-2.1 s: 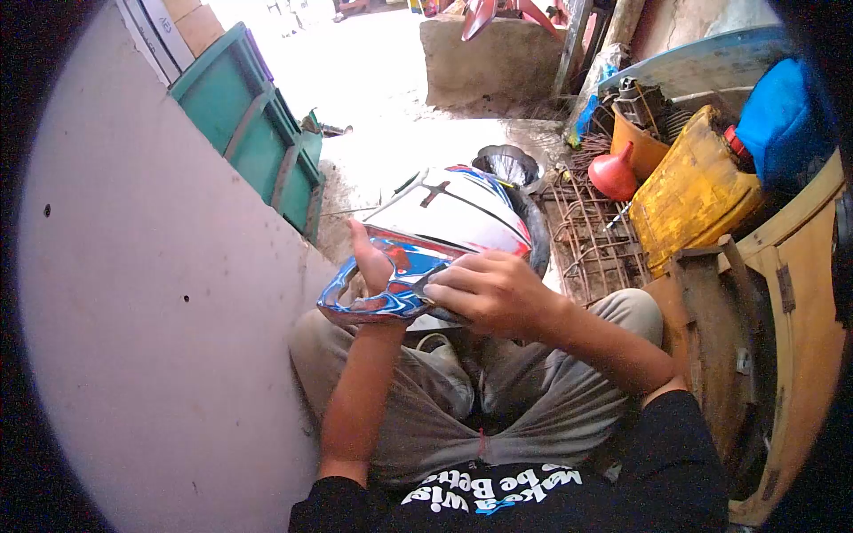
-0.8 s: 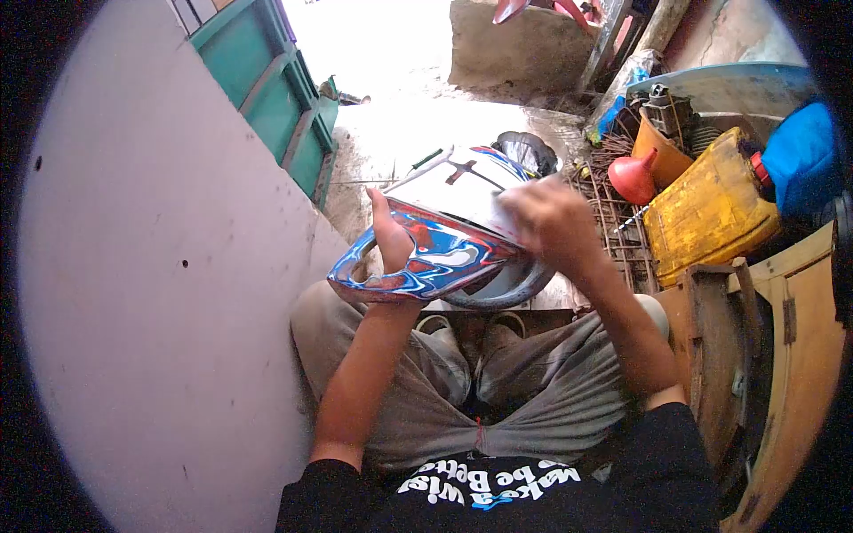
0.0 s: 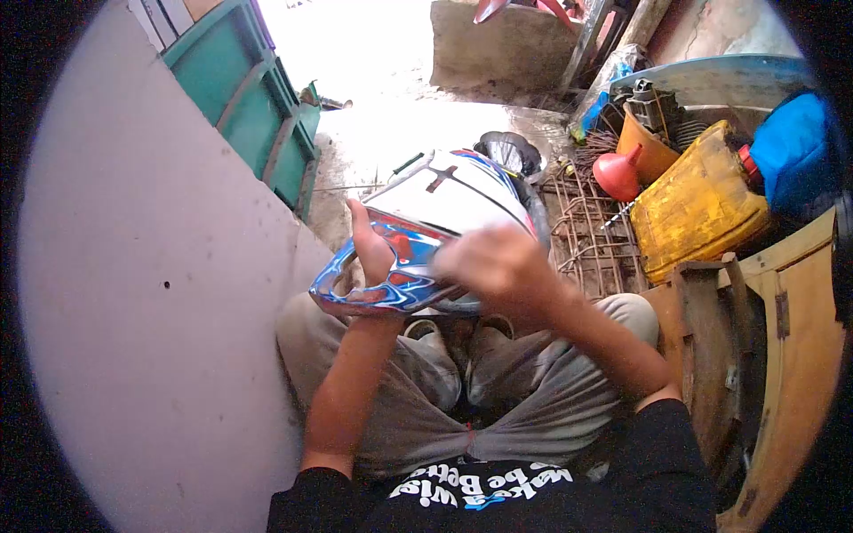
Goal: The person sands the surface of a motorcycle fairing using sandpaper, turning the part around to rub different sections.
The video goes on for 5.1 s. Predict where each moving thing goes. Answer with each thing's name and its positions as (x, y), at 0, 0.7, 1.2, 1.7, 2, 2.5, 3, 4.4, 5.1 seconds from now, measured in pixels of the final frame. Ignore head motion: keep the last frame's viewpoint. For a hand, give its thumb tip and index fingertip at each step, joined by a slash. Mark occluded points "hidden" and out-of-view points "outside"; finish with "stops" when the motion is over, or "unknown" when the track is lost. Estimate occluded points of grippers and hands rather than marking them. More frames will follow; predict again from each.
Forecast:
folded gray sandpaper: (436, 266) (492, 206) (449, 241) (427, 281) (425, 282) (479, 206) (437, 261) (429, 270) (413, 287)
right hand: (464, 269)/(454, 262) (484, 225)/(487, 206) (470, 247)/(461, 238) (447, 289)/(433, 281) (447, 289)/(436, 281) (483, 223)/(477, 211) (459, 273)/(447, 257) (450, 284)/(436, 270) (450, 270)/(438, 258)

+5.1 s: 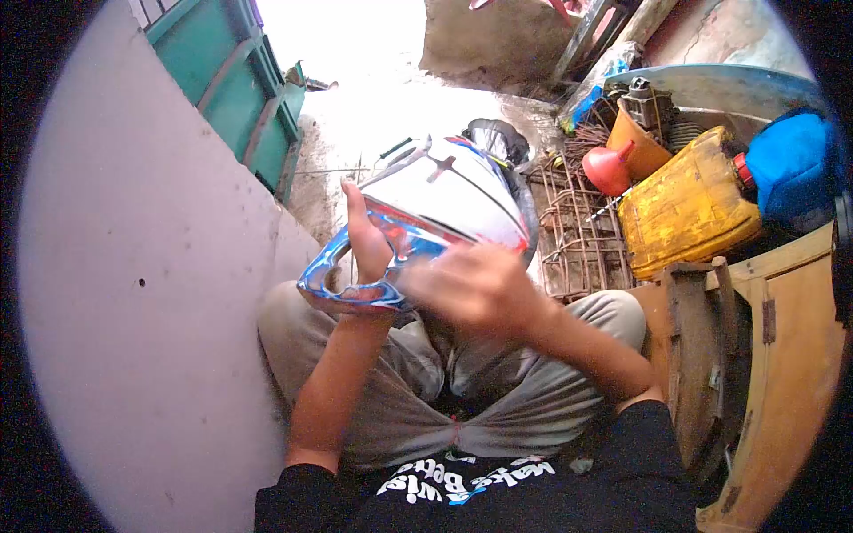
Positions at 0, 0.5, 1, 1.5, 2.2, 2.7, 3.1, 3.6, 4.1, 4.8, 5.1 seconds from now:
white, blue and red motorcycle fairing: (421, 216) (420, 215) (418, 213) (432, 213) (433, 209) (478, 205) (466, 234) (440, 231) (441, 221) (450, 229) (461, 220)
folded gray sandpaper: (404, 281) (441, 209) (463, 181) (432, 262) (508, 167) (514, 153) (490, 168) hidden hidden (450, 195) (517, 150)
left hand: (342, 176)/(400, 166) (344, 176)/(401, 164) (341, 179)/(396, 167) (336, 179)/(389, 173) (327, 194)/(384, 167) (511, 328)/(508, 269) (446, 222)/(473, 209) (414, 199)/(431, 194) (386, 181)/(418, 174) (371, 179)/(438, 170) (304, 204)/(427, 169)
right hand: (443, 264)/(431, 251) (454, 228)/(443, 210) (472, 194)/(466, 180) (453, 279)/(436, 267) (505, 165)/(495, 166) (513, 152)/(488, 154) (488, 165)/(471, 174) (466, 203)/(459, 199) (465, 214)/(465, 213) (477, 212)/(454, 194) (517, 149)/(502, 152)

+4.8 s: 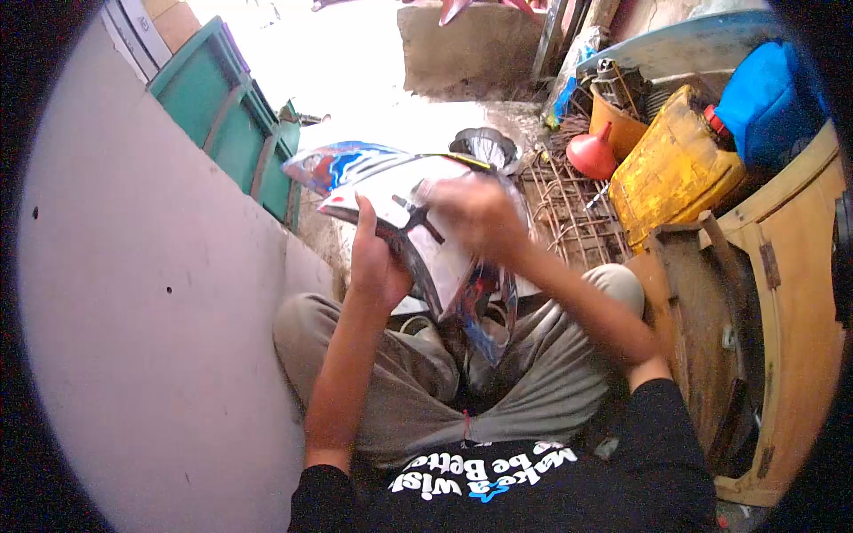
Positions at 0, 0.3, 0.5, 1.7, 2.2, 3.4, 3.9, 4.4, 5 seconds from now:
white, blue and red motorcycle fairing: (426, 224) (435, 215) (428, 215) (357, 190) (380, 202) (419, 211) (414, 244) stops
folded gray sandpaper: (422, 195) (484, 147) (467, 152) (362, 184) (399, 153) (476, 145) (445, 161) (423, 175) (446, 174)
left hand: (351, 190)/(410, 175) (297, 216)/(390, 172) (273, 216)/(366, 162) (318, 205)/(371, 181) (318, 216)/(385, 191) (342, 205)/(387, 176) (298, 250)/(383, 199) (269, 261)/(374, 191) (310, 279)/(379, 214)
right hand: (449, 206)/(425, 193) (482, 146)/(471, 152) (479, 153)/(464, 163) (400, 202)/(368, 183) (421, 166)/(405, 153) (469, 146)/(464, 144) (447, 165)/(446, 158) (436, 195)/(416, 177) (458, 190)/(445, 171)

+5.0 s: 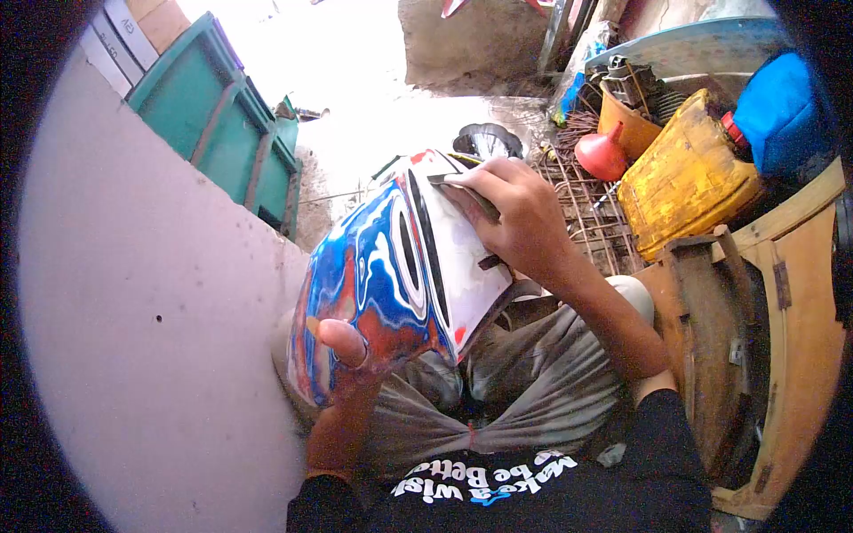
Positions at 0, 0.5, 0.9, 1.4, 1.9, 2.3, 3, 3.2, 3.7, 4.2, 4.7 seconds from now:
white, blue and red motorcycle fairing: (413, 266) (390, 249) (410, 269) (379, 276) (393, 281) (400, 266) (398, 270) (410, 284) (391, 286) (399, 288) (392, 268)
folded gray sandpaper: (453, 187) (398, 296) (443, 218) (394, 287) (432, 237) (413, 260) (421, 293) (452, 222) (420, 273) (440, 222) (378, 339)
left hand: (306, 316)/(380, 231) (307, 326)/(388, 242) (338, 306)/(416, 230) (329, 301)/(397, 250) (342, 311)/(399, 253) (333, 312)/(388, 246) (330, 320)/(382, 255) (330, 322)/(378, 250) (293, 318)/(363, 237) (289, 324)/(353, 241) (291, 311)/(348, 245)
right hand: (467, 204)/(453, 183) (431, 297)/(410, 285) (452, 224)/(442, 212) (407, 305)/(390, 292) (429, 247)/(415, 228) (442, 272)/(410, 250) (441, 300)/(409, 286) (460, 234)/(439, 221) (438, 285)/(409, 270) (446, 232)/(434, 216) (407, 338)/(383, 337)

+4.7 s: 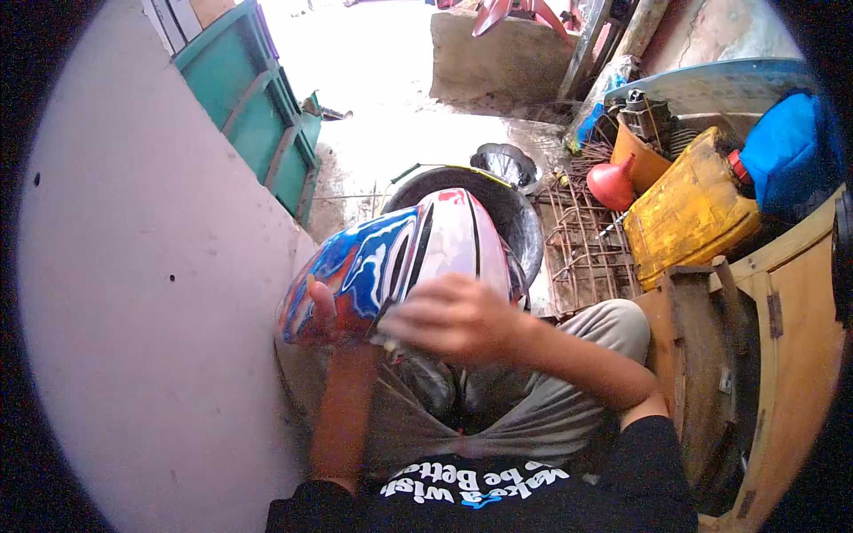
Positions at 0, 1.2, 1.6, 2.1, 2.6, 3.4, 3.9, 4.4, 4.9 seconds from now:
white, blue and red motorcycle fairing: (407, 264) (404, 275) (398, 266) (396, 281) (395, 275) (404, 275) (403, 270) (400, 272) (398, 275)
folded gray sandpaper: (388, 328) (392, 273) (379, 298) (430, 224) (395, 295) (432, 239) (395, 324) (409, 267) (406, 268)
right hand: (416, 331)/(393, 326) (418, 287)/(397, 276) (411, 312)/(379, 296) (440, 240)/(419, 222) (422, 296)/(401, 287) (443, 256)/(431, 242) (421, 316)/(403, 310) (430, 280)/(414, 268) (428, 277)/(412, 265)

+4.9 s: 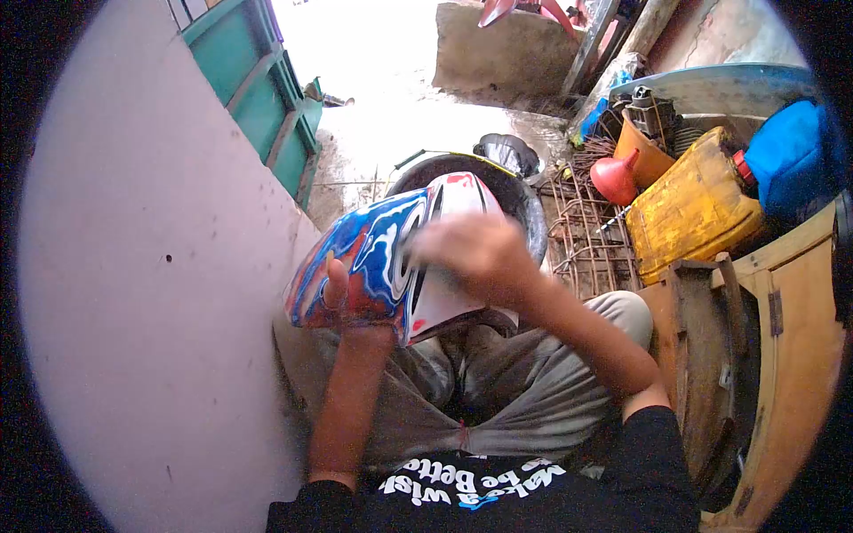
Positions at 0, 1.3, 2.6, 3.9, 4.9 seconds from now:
white, blue and red motorcycle fairing: (407, 260) (415, 260) (411, 258) (421, 253) (424, 247)
folded gray sandpaper: (416, 252) (429, 222) (384, 252) (395, 325) (404, 311)
right hand: (438, 262)/(422, 250) (448, 237)/(432, 226) (414, 272)/(386, 253) (431, 323)/(412, 310) (432, 319)/(419, 309)

